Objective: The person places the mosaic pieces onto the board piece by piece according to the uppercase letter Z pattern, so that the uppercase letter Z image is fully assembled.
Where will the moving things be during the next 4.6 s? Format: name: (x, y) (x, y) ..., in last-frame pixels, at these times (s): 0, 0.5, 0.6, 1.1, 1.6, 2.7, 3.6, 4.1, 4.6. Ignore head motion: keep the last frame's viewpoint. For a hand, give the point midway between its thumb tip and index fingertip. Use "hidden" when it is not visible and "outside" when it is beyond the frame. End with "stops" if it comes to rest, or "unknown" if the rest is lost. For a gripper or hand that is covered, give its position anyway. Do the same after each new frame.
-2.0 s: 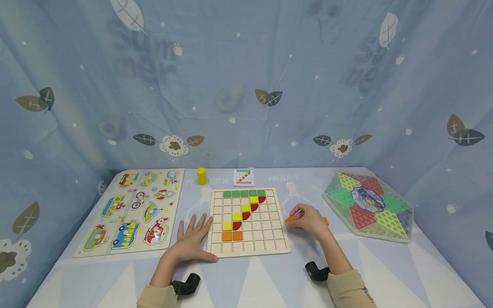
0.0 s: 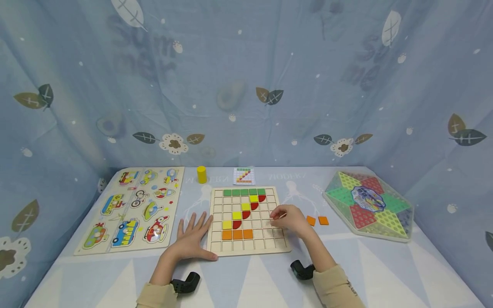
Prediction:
orange square mosaic tile: (311, 221) (311, 221) (311, 221) (310, 220) (295, 215) (260, 233) stops
right hand: (269, 221) (295, 218) (300, 220) (308, 223) (295, 213) (258, 231) (258, 229) (292, 216) (313, 219)

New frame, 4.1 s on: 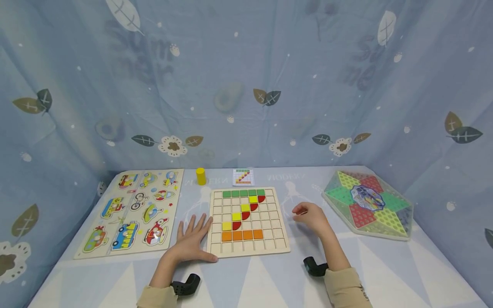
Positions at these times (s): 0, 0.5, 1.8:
right hand: (292, 217) (312, 219) unknown

